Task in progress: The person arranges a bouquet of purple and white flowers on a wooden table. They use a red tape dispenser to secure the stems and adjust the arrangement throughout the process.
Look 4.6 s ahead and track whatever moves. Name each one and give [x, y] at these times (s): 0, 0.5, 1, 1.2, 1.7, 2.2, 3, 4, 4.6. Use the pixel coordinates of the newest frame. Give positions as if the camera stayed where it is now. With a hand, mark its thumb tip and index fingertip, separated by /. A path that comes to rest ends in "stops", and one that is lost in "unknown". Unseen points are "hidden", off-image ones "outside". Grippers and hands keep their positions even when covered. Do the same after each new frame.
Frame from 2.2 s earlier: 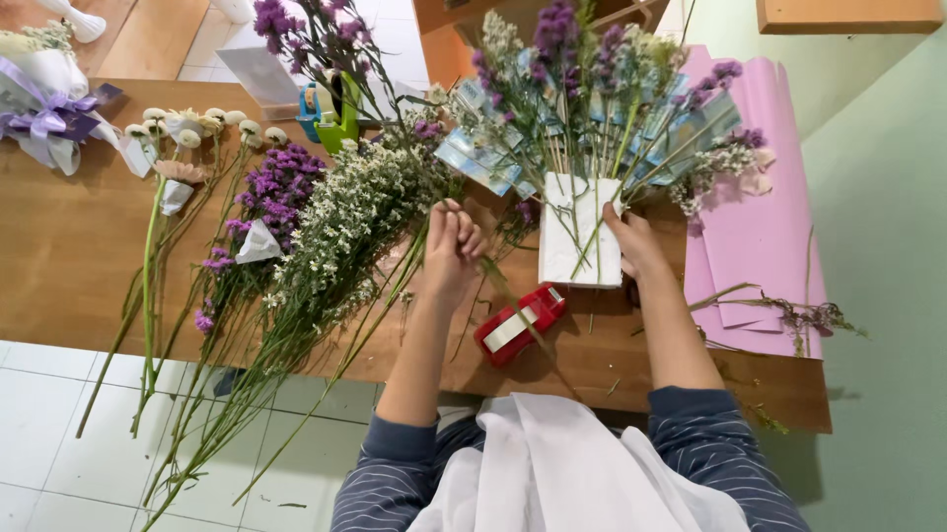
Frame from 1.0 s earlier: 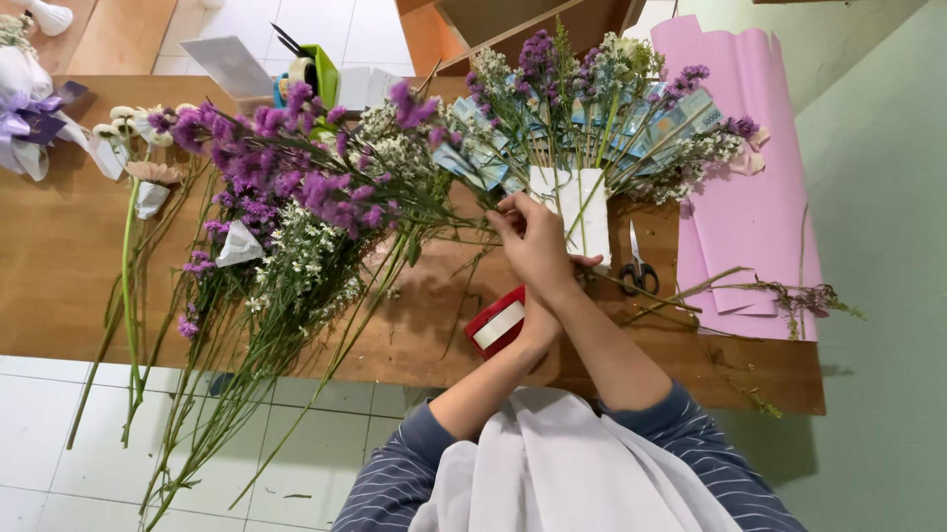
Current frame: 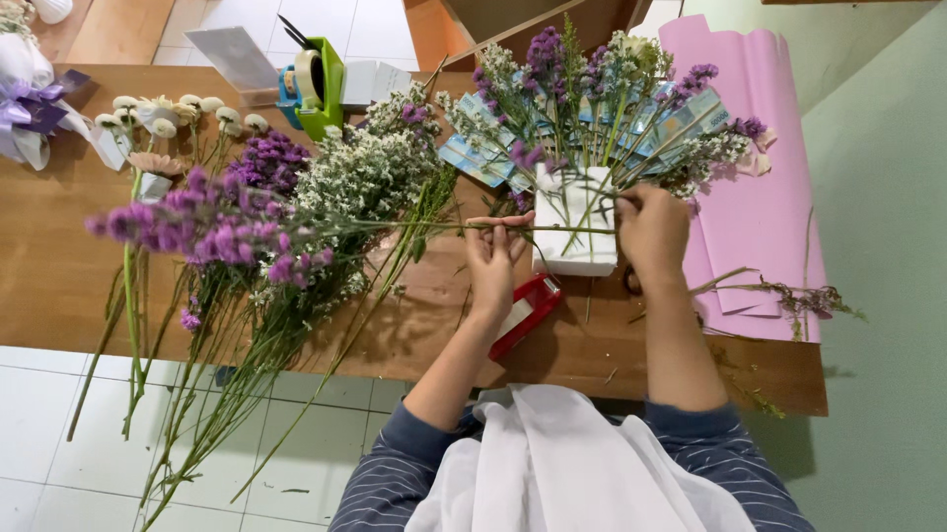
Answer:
long branching purple flower stem: [303, 226] [301, 219] [318, 215] [324, 210] [325, 169] [345, 157] [379, 114] [407, 114] [473, 113]
small purple flower sprig: [550, 166] [616, 174] [616, 174] [616, 174] [616, 174] [616, 174] [616, 174] [632, 187] [703, 226]
black-handled scissors: [632, 281] [641, 266] [632, 274] [602, 294] [573, 271] [579, 269] [668, 249] [649, 282] [649, 282]
left hand: [499, 235]/[499, 232] [496, 233]/[498, 229] [493, 213]/[495, 216] [505, 211]/[506, 213] [546, 228]/[545, 227] [546, 222]/[547, 223] [531, 237]/[537, 235] [539, 257]/[542, 254] [557, 277]/[555, 280]
right hand: [622, 215]/[619, 210] [638, 295]/[660, 294] [627, 282]/[625, 278] [619, 280]/[580, 306] [563, 276]/[569, 299] [567, 271]/[576, 296] [661, 273]/[678, 270] [673, 255]/[691, 256] [683, 247]/[712, 248]

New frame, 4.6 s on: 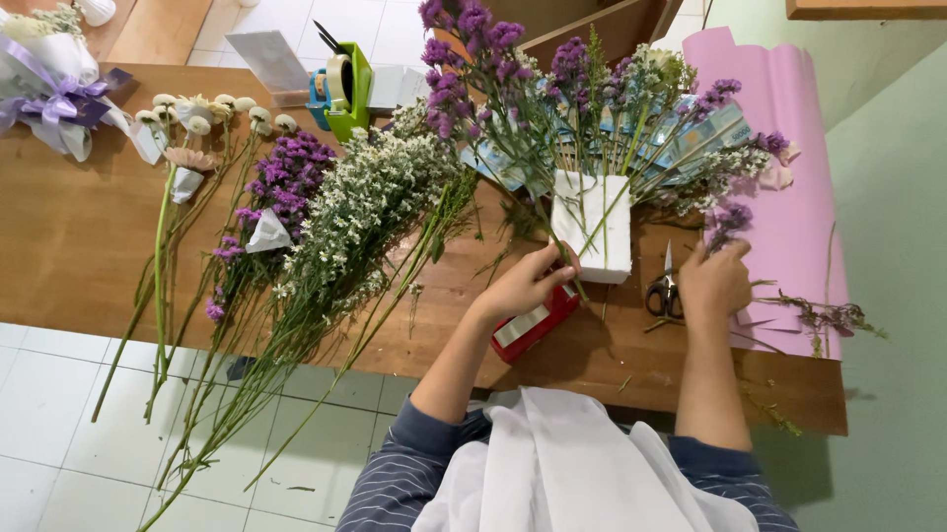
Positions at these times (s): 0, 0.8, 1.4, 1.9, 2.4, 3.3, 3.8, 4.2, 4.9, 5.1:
money and flower bouquet on white foam block: [599, 140] [596, 142] [607, 116] [607, 92] [602, 92] [603, 98] [583, 98] [576, 89] [598, 72] [598, 83]
long branching purple flower stem: [499, 118] [642, 91] [584, 73] [490, 102] [467, 122] [491, 104] [454, 107] [446, 95] [463, 64] [465, 78]
left hand: [575, 280]/[572, 283] [576, 214]/[540, 238] [591, 224]/[555, 214] [569, 213]/[548, 203] [586, 228]/[546, 200] [588, 227]/[543, 203] [559, 217]/[525, 205] [556, 212]/[518, 199] [571, 194]/[534, 180] [572, 202]/[535, 188]
right hand: [701, 257]/[730, 259] [642, 234]/[619, 233] [639, 234]/[629, 234] [588, 235]/[587, 233] [592, 232]/[592, 232] [587, 242]/[591, 245] [590, 248]/[618, 238] [555, 351]/[565, 289] [545, 340]/[553, 313] [551, 304]/[554, 305]

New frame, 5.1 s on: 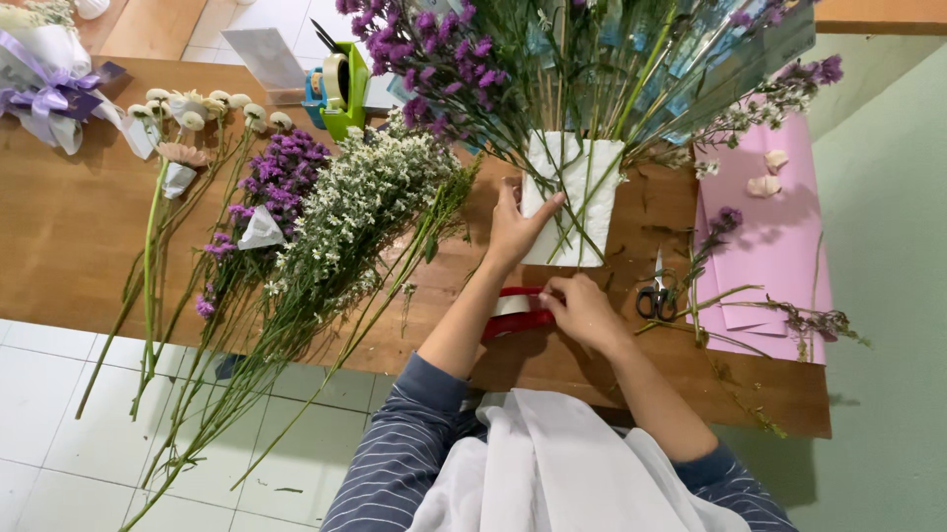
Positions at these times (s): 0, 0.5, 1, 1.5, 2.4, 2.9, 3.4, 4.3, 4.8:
money and flower bouquet on white foam block: [592, 86] [598, 84] [587, 86] [595, 90] [589, 87] [594, 90] [596, 92] [604, 88] [614, 86]
left hand: [565, 204]/[529, 189] [572, 190]/[537, 175] [560, 196]/[524, 182] [573, 200]/[535, 183] [556, 210]/[524, 185] [569, 206]/[530, 186] [569, 209]/[534, 192] [565, 218]/[535, 184] [534, 193]/[540, 181]
right hand: [543, 304]/[546, 306] [598, 291]/[593, 294] [574, 290]/[591, 292] [606, 240]/[631, 249] [552, 197]/[606, 194] [571, 189]/[600, 196] [581, 199]/[636, 205] [586, 197]/[603, 198] [595, 200]/[612, 196]

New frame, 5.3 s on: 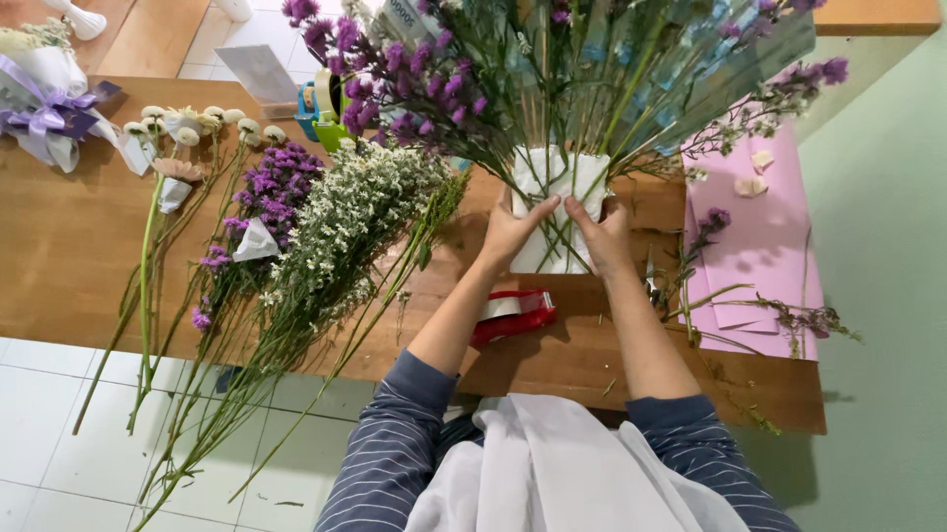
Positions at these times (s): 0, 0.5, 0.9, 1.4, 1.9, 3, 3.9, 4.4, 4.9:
money and flower bouquet on white foam block: [577, 92] [560, 90] [557, 95] [552, 93] [554, 95] [571, 83] [567, 90] stops
long branching purple flower stem: [432, 95] [415, 96] [410, 97] [417, 94] [415, 92] [423, 88] stops
left hand: [561, 214]/[519, 177] [548, 200]/[498, 185] [538, 200]/[493, 181] [543, 196]/[486, 180] [546, 191]/[489, 181] [569, 195]/[506, 181] [550, 202]/[493, 189] [559, 199]/[498, 184] [566, 196]/[504, 182]
right hand: [557, 202]/[579, 199] [550, 281]/[565, 296] [534, 315]/[535, 299] [595, 293]/[593, 288] [568, 298]/[594, 291] [552, 234]/[606, 223] [612, 226]/[630, 223] [543, 261]/[580, 255] [544, 241]/[569, 243]

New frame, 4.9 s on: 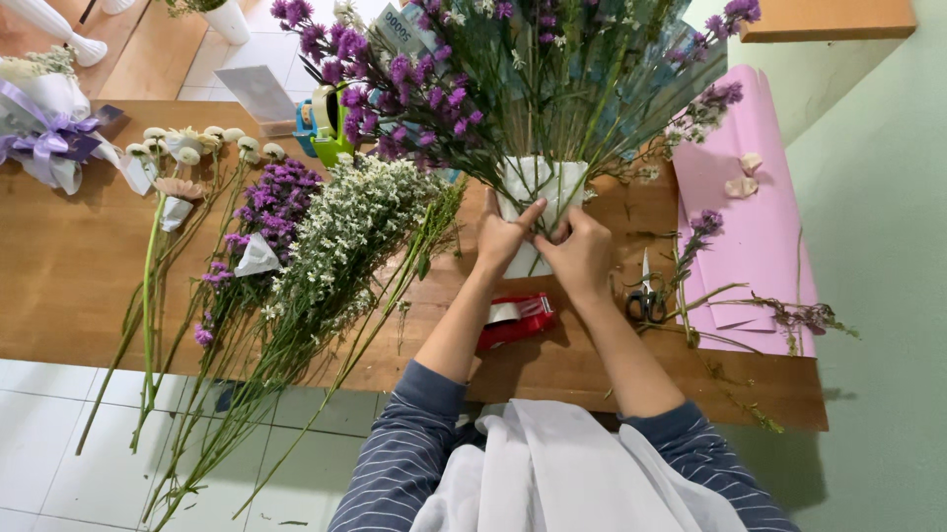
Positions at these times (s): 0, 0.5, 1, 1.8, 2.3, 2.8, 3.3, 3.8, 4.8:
long branching purple flower stem: [419, 103] [448, 98] [417, 104] [413, 111] [409, 101] [410, 96] [408, 93] [422, 99] [413, 101]
left hand: [560, 204]/[500, 192] [561, 217]/[515, 194] [557, 208]/[502, 191] [545, 212]/[499, 198] [537, 207]/[494, 194] [535, 193]/[480, 181] [538, 201]/[481, 190] [561, 203]/[502, 189] [559, 214]/[508, 193]
right hand: [541, 247]/[565, 249] [547, 248]/[601, 228] [577, 234]/[590, 240] [523, 254]/[565, 230] [531, 321]/[535, 305] [574, 286]/[579, 297] [578, 287]/[591, 296] [567, 227]/[579, 231] [566, 213]/[591, 216]

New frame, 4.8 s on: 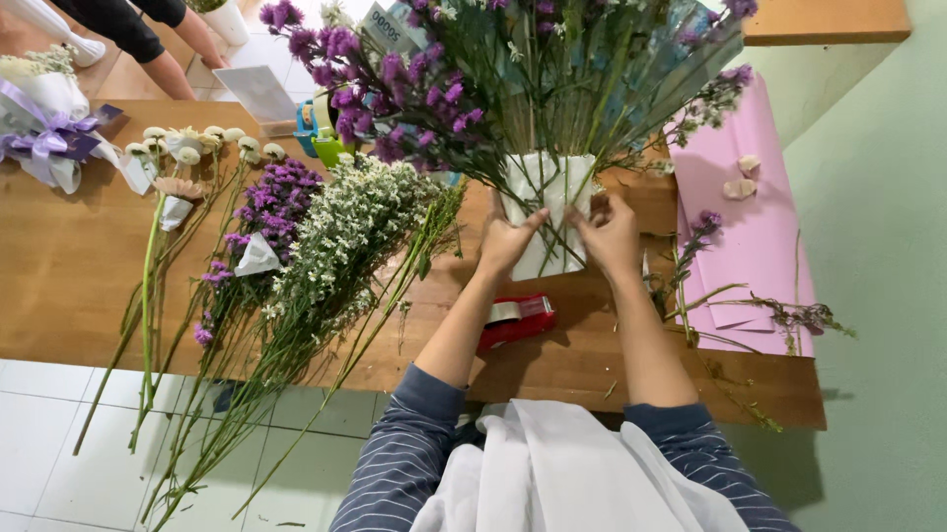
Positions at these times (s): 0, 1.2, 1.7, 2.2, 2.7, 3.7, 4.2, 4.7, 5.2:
money and flower bouquet on white foam block: [559, 96] [535, 100] [540, 102] [550, 103] [562, 99] [572, 100] [562, 95] [546, 92] [537, 87]
long branching purple flower stem: [417, 100] [388, 104] [403, 105] [414, 104] [432, 105] [436, 104] [426, 105] [392, 114] [395, 108]
left hand: [562, 213]/[511, 192] [525, 207]/[488, 190] [533, 211]/[499, 196] [553, 209]/[501, 196] [556, 221]/[508, 198] [561, 220]/[505, 192] [554, 214]/[511, 186] [555, 205]/[524, 193] [547, 206]/[496, 180]
right hand: [569, 213]/[593, 216] [563, 295]/[555, 306] [555, 299]/[557, 295] [575, 229]/[588, 238] [541, 190]/[560, 201] [574, 186]/[587, 208] [542, 217]/[540, 209] [533, 238]/[542, 203] [534, 240]/[539, 195]

